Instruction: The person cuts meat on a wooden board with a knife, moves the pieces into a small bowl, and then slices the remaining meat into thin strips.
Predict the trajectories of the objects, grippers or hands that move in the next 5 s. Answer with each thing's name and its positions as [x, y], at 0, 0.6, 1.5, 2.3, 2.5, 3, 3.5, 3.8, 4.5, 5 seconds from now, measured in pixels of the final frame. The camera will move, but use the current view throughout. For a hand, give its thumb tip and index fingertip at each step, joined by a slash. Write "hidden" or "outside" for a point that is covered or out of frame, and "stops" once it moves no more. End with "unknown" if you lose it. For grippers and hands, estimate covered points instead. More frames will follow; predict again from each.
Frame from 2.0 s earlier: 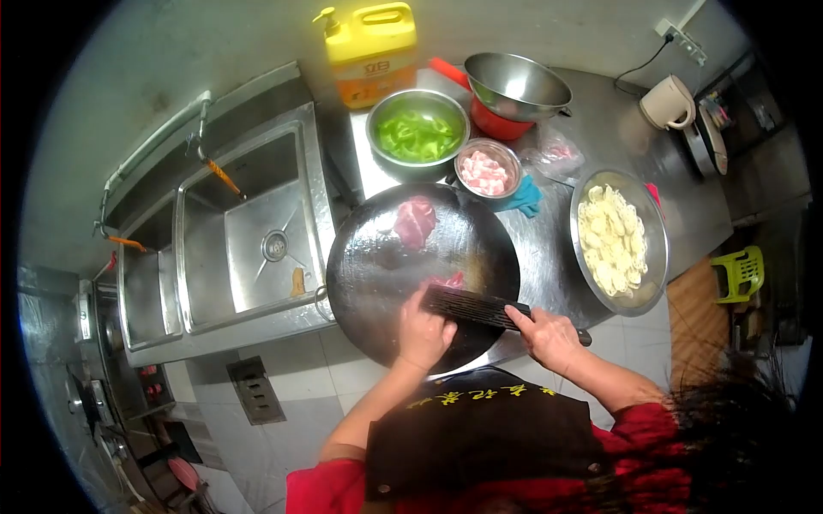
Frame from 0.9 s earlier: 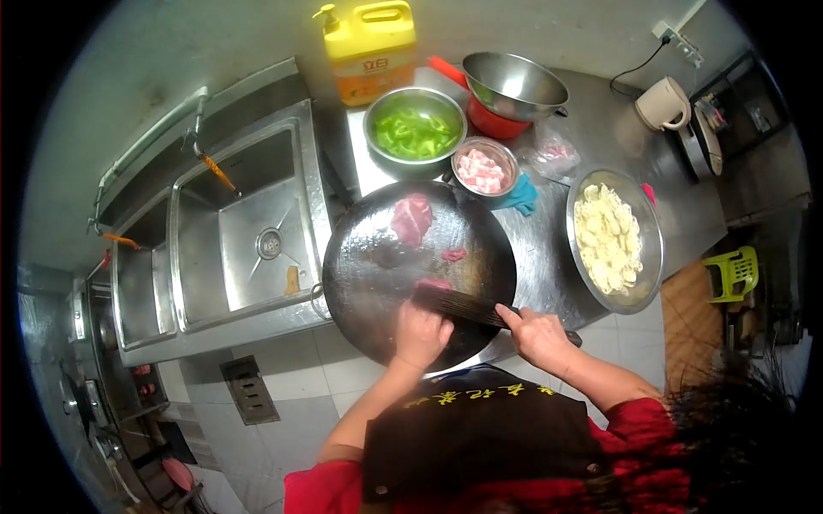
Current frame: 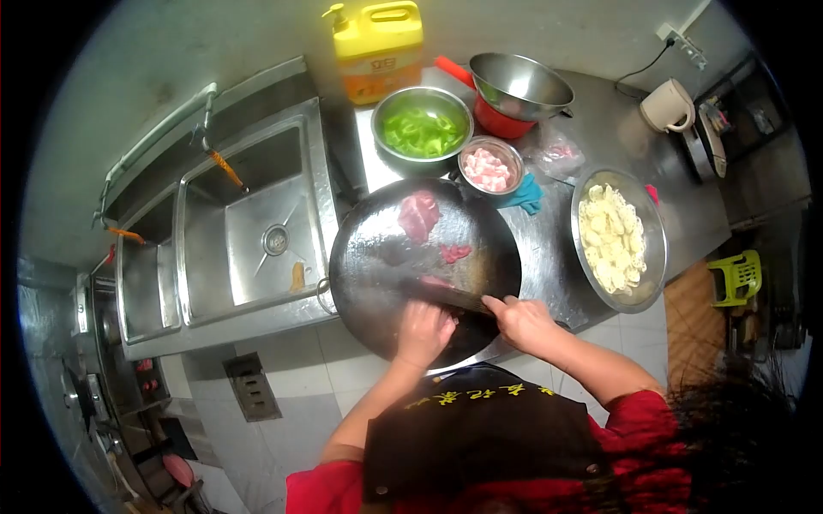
dark kitchen cleaver: [453, 297] [476, 305] [433, 294] [418, 276] [431, 260] [469, 303] [472, 307] [418, 286] [425, 275] [478, 309]
piece of lean raw meat: [438, 293] [444, 304] [445, 317] [444, 313] [449, 311] [449, 309] [449, 308] [448, 310] [445, 318] [439, 301]
left hand: [447, 317]/[448, 295] [451, 316]/[448, 294] [446, 325]/[444, 309] [450, 324]/[449, 307] [450, 325]/[447, 308] [449, 321]/[447, 305] [450, 320]/[447, 305] [451, 322]/[451, 307] [450, 327]/[447, 312] [443, 315]/[441, 305]
right hand: [498, 321]/[491, 302] [527, 325]/[515, 314] [483, 315]/[474, 305] [455, 293]/[457, 288] [468, 281]/[471, 274] [521, 321]/[517, 313] [517, 320]/[515, 313] [462, 294]/[466, 290] [464, 289]/[467, 283] [529, 326]/[528, 320]

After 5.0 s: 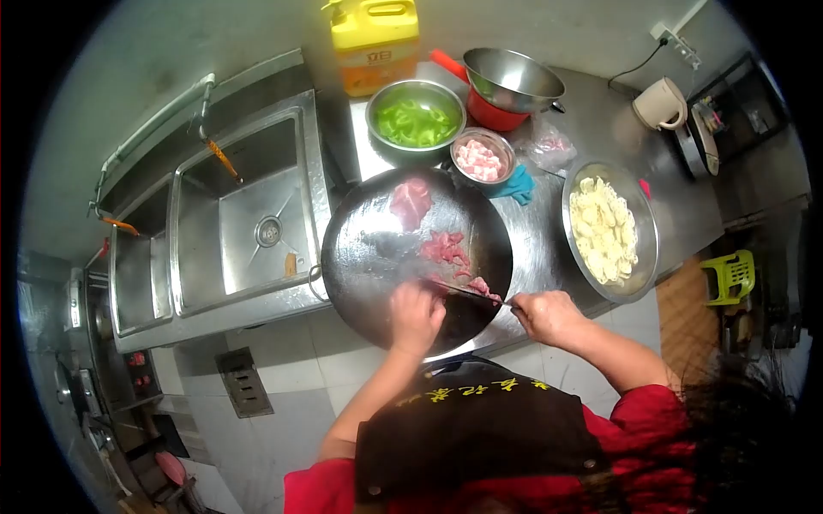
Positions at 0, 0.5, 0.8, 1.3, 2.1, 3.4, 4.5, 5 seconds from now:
dark kitchen cleaver: [469, 294] [413, 267] [462, 257] [446, 252] [415, 251] [447, 277] [455, 294] [453, 254]
left hand: [435, 301]/[433, 291] [424, 299]/[424, 285] [428, 301]/[429, 284] [425, 299]/[427, 282] [426, 300]/[427, 283] [424, 306]/[424, 289] [431, 313]/[433, 298] [413, 282]/[419, 274]
right hand: [520, 311]/[520, 306] [456, 278]/[462, 276] [503, 285]/[510, 280] [480, 279]/[491, 273] [448, 274]/[457, 265] [488, 292]/[499, 287] [496, 308]/[504, 300] [490, 283]/[499, 279]

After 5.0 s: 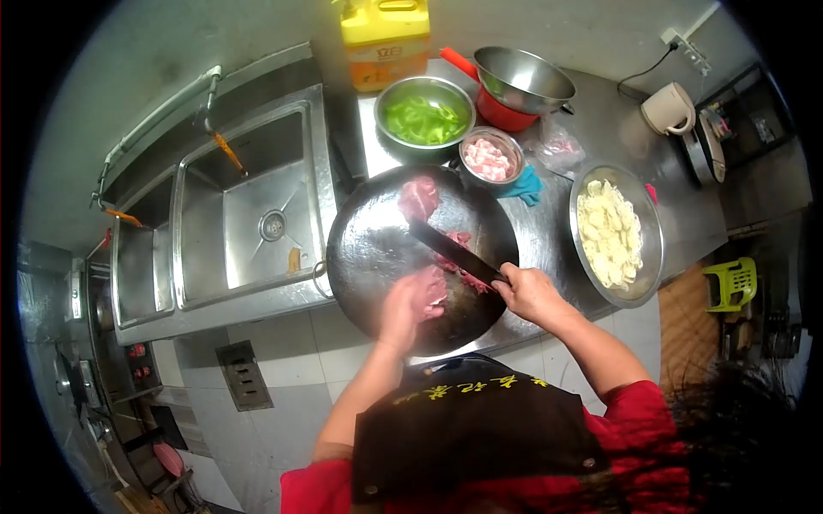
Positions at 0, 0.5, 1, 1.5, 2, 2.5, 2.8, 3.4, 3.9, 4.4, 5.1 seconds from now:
dark kitchen cleaver: [460, 254] [473, 273] [472, 282] [452, 291] [449, 280] [410, 263] [458, 296] [443, 283] [415, 256] [389, 274] [460, 289]
left hand: [419, 281]/[425, 273] [429, 290]/[426, 283] [433, 306]/[427, 289] [428, 303]/[435, 277] [426, 308]/[430, 293] [429, 307]/[433, 295] [429, 308]/[428, 296] [426, 317]/[427, 299] [424, 314]/[428, 299] [427, 318]/[434, 307] [434, 303]/[431, 283]
right hand: [496, 285]/[505, 280] [505, 303]/[513, 299] [512, 310]/[517, 307] [503, 312]/[496, 298] [496, 295]/[490, 283] [452, 279]/[453, 272] [514, 315]/[510, 308] [496, 297]/[492, 289] [458, 270]/[459, 267] [436, 283]/[440, 279] [517, 311]/[506, 294]

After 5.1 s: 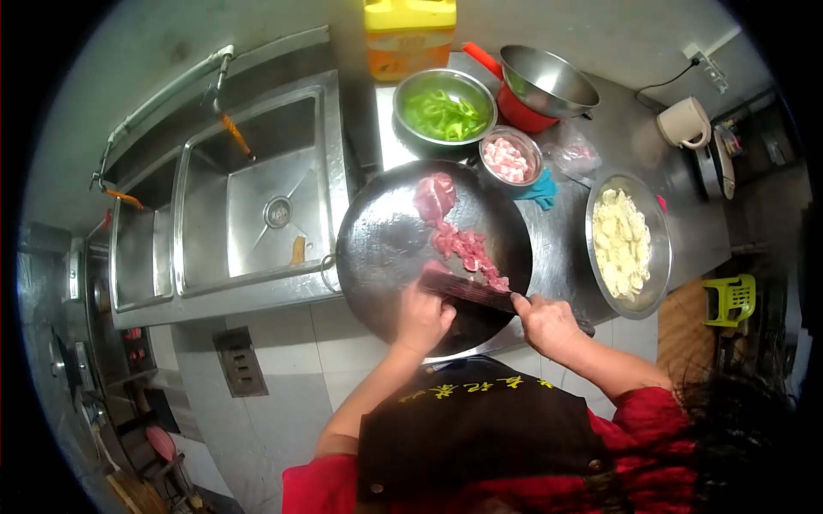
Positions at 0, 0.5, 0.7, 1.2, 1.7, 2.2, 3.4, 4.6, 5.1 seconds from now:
dark kitchen cleaver: [473, 292] [455, 281] [464, 285] [472, 288] [461, 268] [424, 283] [477, 280] [476, 290] [451, 263]
piece of lean raw meat: [431, 283] [435, 289] [432, 289] [432, 290] [449, 293] [446, 292] [443, 286] [436, 286] [442, 291]
left hand: [446, 304]/[445, 284] [442, 307]/[444, 293] [443, 306]/[445, 292] [443, 305]/[443, 300] [451, 311]/[454, 301] [453, 310]/[455, 300] [446, 297]/[448, 285] [442, 302]/[445, 288] [444, 301]/[447, 292]
right hand: [530, 317]/[519, 300] [507, 297]/[502, 285] [512, 304]/[505, 293] [525, 303]/[520, 295] [503, 291]/[503, 282] [475, 297]/[475, 292] [515, 314]/[519, 309] [528, 315]/[523, 307] [487, 281]/[490, 277]

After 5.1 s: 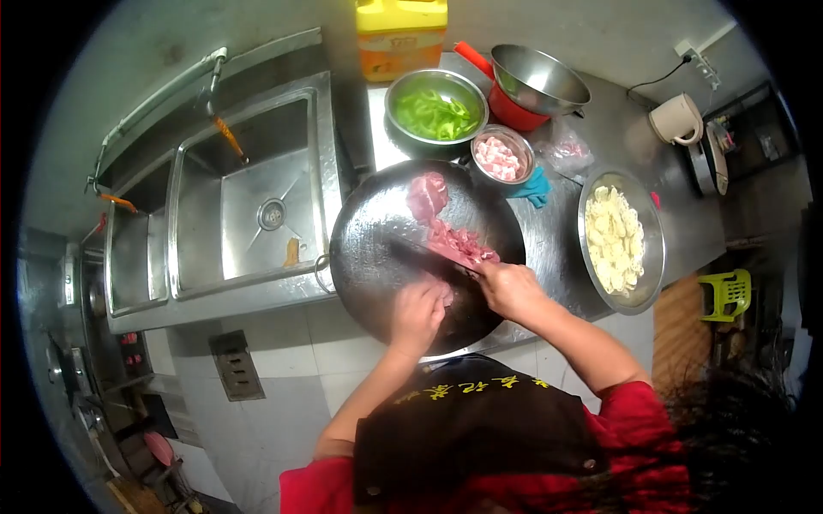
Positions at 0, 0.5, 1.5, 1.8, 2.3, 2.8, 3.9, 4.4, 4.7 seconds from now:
dark kitchen cleaver: [444, 261] [398, 261] [456, 273] [442, 236] [471, 242] [480, 278] [427, 283] [467, 299] [409, 281]
piece of lean raw meat: [436, 289] [426, 288] [442, 294] [440, 285] [442, 268] [437, 291] [426, 293] stops
left hand: [438, 300]/[441, 290] [438, 303]/[439, 295] [444, 297]/[443, 284] [450, 296]/[453, 285] [444, 289]/[442, 268] [436, 305]/[436, 296] stops
right hand: [480, 279]/[483, 274] [445, 279]/[445, 272] [493, 304]/[499, 298] [473, 268]/[480, 259] [500, 286]/[500, 280] [519, 304]/[519, 298] [473, 300]/[469, 292] [518, 315]/[519, 308] [461, 294]/[458, 289]

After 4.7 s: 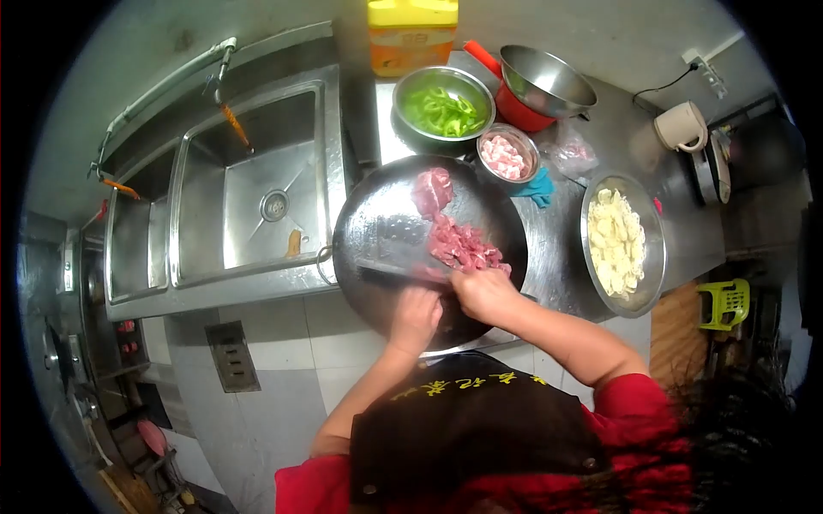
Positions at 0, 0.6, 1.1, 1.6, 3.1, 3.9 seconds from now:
dark kitchen cleaver: [411, 275] [468, 300] [433, 274] [433, 280] [448, 287] [482, 268]
piece of lean raw meat: [428, 288] [426, 289] [425, 289] [421, 289] [424, 292] [468, 281]
pile of thin raw meat slices: [464, 247] [464, 247] [464, 247] [464, 247] [464, 247] [497, 262]
left hand: [435, 302]/[437, 296] [432, 304]/[433, 301] [430, 303]/[436, 292] [430, 302]/[432, 298] [429, 302]/[433, 294] [462, 296]/[465, 285]
right hand: [463, 290]/[460, 285] [517, 309]/[519, 303] [483, 291]/[479, 284] [485, 300]/[485, 293] [488, 309]/[493, 300] [518, 299]/[525, 296]

